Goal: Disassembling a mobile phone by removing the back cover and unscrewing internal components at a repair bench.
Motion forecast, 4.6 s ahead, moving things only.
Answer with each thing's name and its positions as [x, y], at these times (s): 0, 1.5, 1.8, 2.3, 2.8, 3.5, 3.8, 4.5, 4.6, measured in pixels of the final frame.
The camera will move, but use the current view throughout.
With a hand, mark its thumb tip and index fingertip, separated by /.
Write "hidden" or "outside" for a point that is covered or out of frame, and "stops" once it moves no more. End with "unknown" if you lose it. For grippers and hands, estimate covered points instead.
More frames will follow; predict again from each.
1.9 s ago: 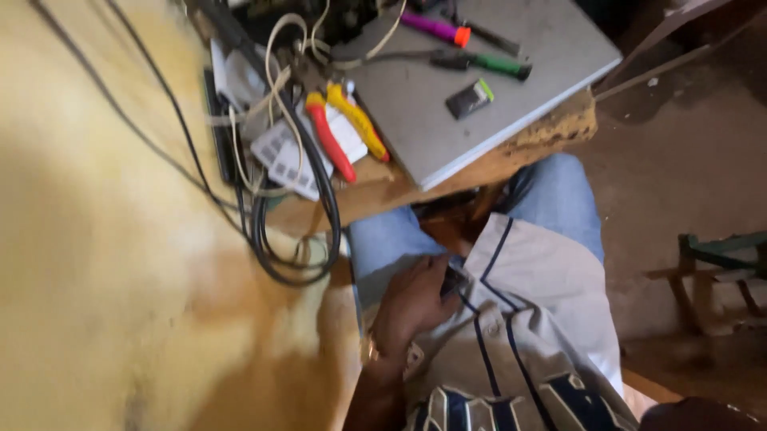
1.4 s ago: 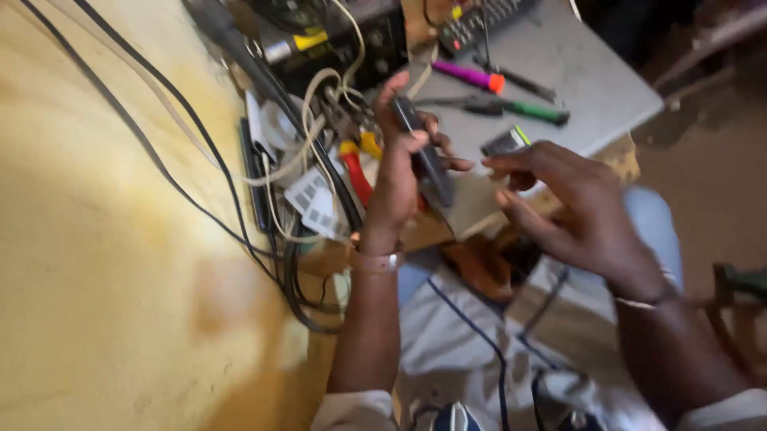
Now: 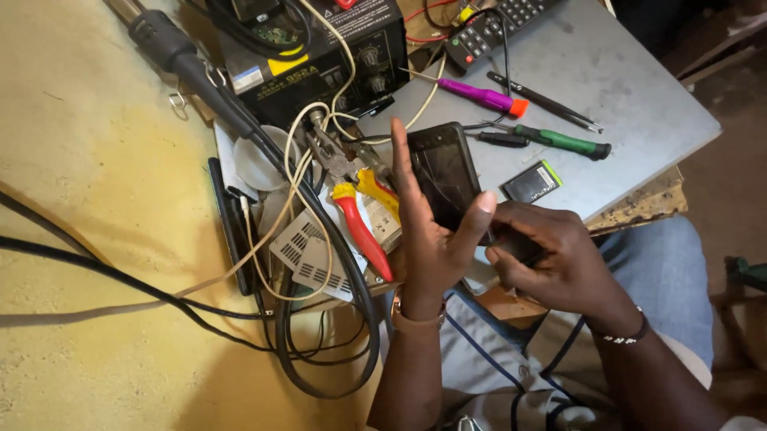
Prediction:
black smartphone: [453, 182] [459, 183] [460, 185] [460, 187] [455, 197] [471, 202] [466, 204] [415, 192] [411, 188]
black phone back cover: hidden hidden hidden hidden hidden hidden [495, 206] [488, 202] [506, 195]
left hand: [484, 196]/[394, 127] [491, 200]/[428, 125] [482, 208]/[423, 126] [490, 225]/[421, 137] [483, 231]/[414, 142] [500, 238]/[440, 139] [495, 248]/[441, 140] [413, 215]/[398, 138] [418, 215]/[391, 139]
right hand: [487, 247]/[475, 220] [494, 256]/[481, 253] [497, 246]/[487, 245] [498, 238]/[485, 180] [503, 238]/[503, 219] [498, 172]/[471, 146] [496, 151]/[473, 145] [507, 164]/[498, 129] [527, 149]/[518, 119]

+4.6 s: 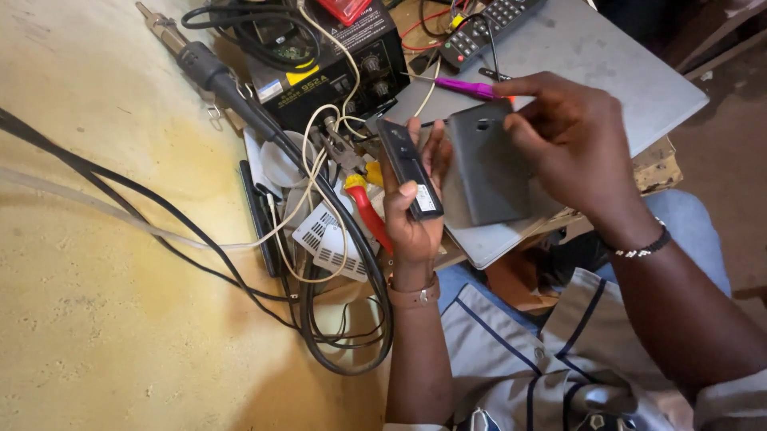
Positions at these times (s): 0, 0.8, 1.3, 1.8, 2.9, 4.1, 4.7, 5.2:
black smartphone: [410, 168] [416, 173] [428, 165] [423, 168] [387, 174] [441, 180] [435, 179] [420, 177]
black phone back cover: [490, 163] [468, 164] [471, 182] stops
green-handled screwdriver: [542, 118] [542, 118] [542, 118] [542, 118] [552, 121] [511, 177] [484, 168] [453, 152]
left hand: [415, 189]/[390, 127] [402, 173]/[426, 154] [419, 175]/[402, 121] [370, 188]/[393, 118] [358, 200]/[348, 139] [432, 209]/[403, 124] [400, 214]/[400, 124] [385, 212]/[394, 127]
right hand: [503, 119]/[493, 94] [497, 143]/[487, 120] [490, 161]/[479, 143] [492, 157]/[482, 142] [551, 132]/[556, 111] [525, 192]/[520, 161] [503, 173]/[490, 166] [440, 148]/[434, 132]

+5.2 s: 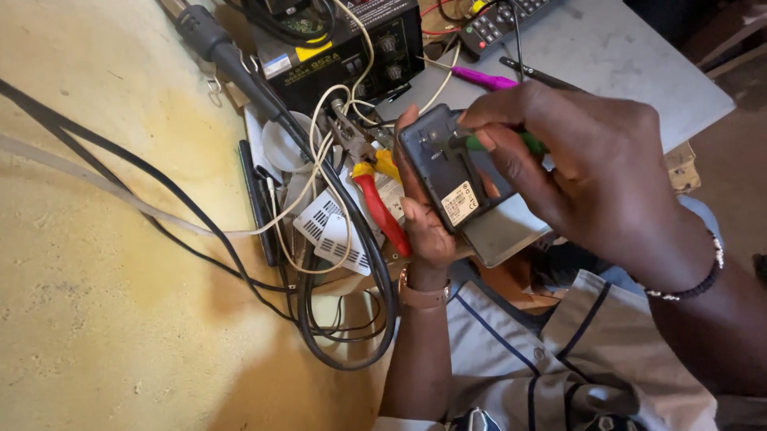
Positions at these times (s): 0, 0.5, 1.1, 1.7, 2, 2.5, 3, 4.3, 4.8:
black smartphone: [442, 168] [445, 169] [446, 168] [451, 170] [452, 169] [453, 172] [459, 174] [457, 213] [457, 235]
green-handled screwdriver: [497, 141] [501, 133] [510, 136] [520, 134] [515, 141] [525, 139] [543, 147] [573, 189] [627, 210]
left hand: [406, 204]/[414, 112] [416, 214]/[416, 111] [420, 211]/[414, 109] [425, 215]/[420, 108] [424, 209]/[420, 105] [426, 212]/[420, 108] [433, 214]/[425, 108] [423, 207]/[484, 166] [440, 227]/[475, 188]
right hand: [478, 137]/[472, 119] [491, 143]/[492, 113] [499, 146]/[505, 86] [524, 144]/[513, 94] [515, 125]/[502, 101] [515, 141]/[517, 91] [532, 149]/[538, 103] [565, 192]/[577, 154] [620, 212]/[653, 165]

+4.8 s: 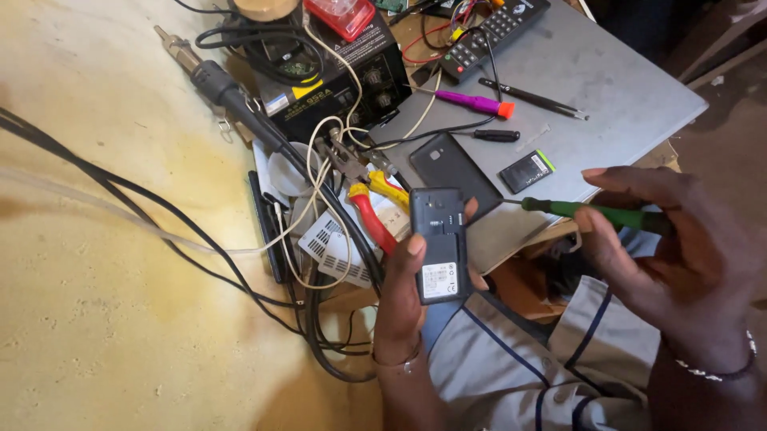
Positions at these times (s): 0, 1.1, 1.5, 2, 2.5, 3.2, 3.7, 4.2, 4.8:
black smartphone: [439, 245] [407, 233] [409, 231] [406, 229] [406, 230] [406, 229] [404, 231] [402, 226] [398, 232]
green-handled screwdriver: [585, 213] [433, 225] [423, 219] [416, 224] [424, 226] [402, 215] [422, 215] [428, 201] [403, 229]
left hand: [418, 239]/[456, 201] [380, 235]/[399, 192] [381, 233]/[388, 176] [373, 236]/[392, 188] [378, 234]/[393, 190] [375, 236]/[389, 194] [376, 237]/[383, 191] [378, 236]/[372, 193] [362, 237]/[364, 183]
right hand: [575, 215]/[599, 171] [444, 236]/[441, 215] [436, 233]/[434, 210] [431, 226]/[417, 208] [427, 238]/[429, 227] [431, 221]/[400, 205] [418, 257]/[415, 207] [429, 208]/[414, 189] [408, 231]/[374, 194]

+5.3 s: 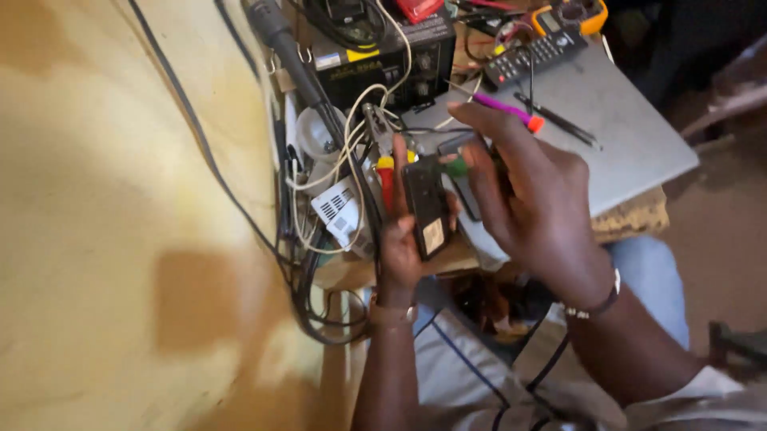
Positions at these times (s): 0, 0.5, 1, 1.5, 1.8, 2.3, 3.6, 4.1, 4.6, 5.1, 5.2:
black smartphone: [427, 207] [442, 195] [439, 200] [447, 198] [447, 200] [447, 197] [445, 201] [435, 203] [447, 224] [460, 221] [455, 222]
green-handled screwdriver: [458, 168] [494, 157] [506, 158] [524, 162] [514, 153] [520, 138] [512, 157] [542, 149] [556, 150] [573, 166] [576, 169]
left hand: [416, 214]/[397, 140] [440, 198]/[405, 140] [438, 202]/[410, 141] [447, 203]/[418, 139] [451, 197]/[416, 130] [448, 196]/[412, 135] [443, 201]/[420, 137] [430, 204]/[408, 135] [454, 224]/[475, 168] [468, 218]/[491, 170] [464, 220]/[484, 166]
right hand: [470, 148]/[457, 111] [510, 158]/[496, 137] [512, 160]/[503, 137] [521, 183]/[529, 141] [515, 145]/[523, 100] [522, 120]/[516, 94] [515, 154]/[508, 134] [536, 150]/[544, 116] [539, 153]/[538, 121] [553, 170]/[551, 146] [557, 174]/[558, 142]

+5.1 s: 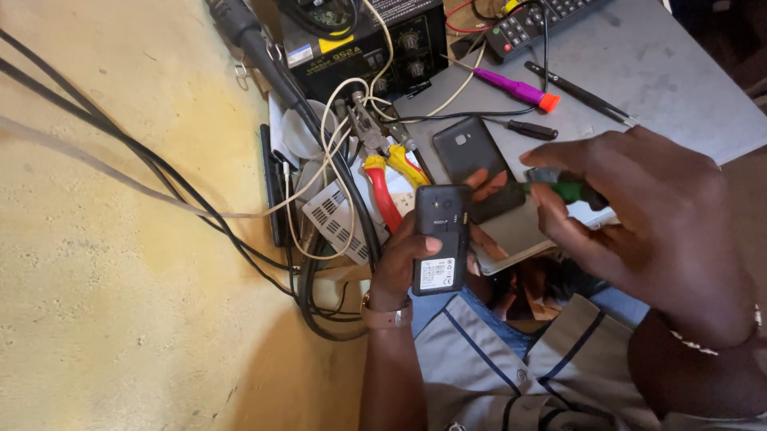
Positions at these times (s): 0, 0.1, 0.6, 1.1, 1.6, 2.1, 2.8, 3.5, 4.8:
green-handled screwdriver: [556, 189] [559, 193] [527, 189] [523, 193] [485, 181] [478, 178] [500, 173] [497, 169] [502, 174]
left hand: [440, 244]/[482, 173] [436, 246]/[475, 168] [423, 251]/[461, 174] [422, 252]/[460, 175] [431, 246]/[447, 180] [436, 243]/[448, 174] [434, 240]/[448, 175] [436, 240]/[447, 174] [430, 237]/[448, 172]
right hand: [532, 193]/[530, 163] [536, 199]/[537, 160] [512, 186]/[517, 164] [508, 187]/[510, 170] [498, 193]/[480, 163] [494, 184]/[470, 149] [497, 192]/[490, 152] [503, 172]/[488, 128] [481, 191]/[489, 155]

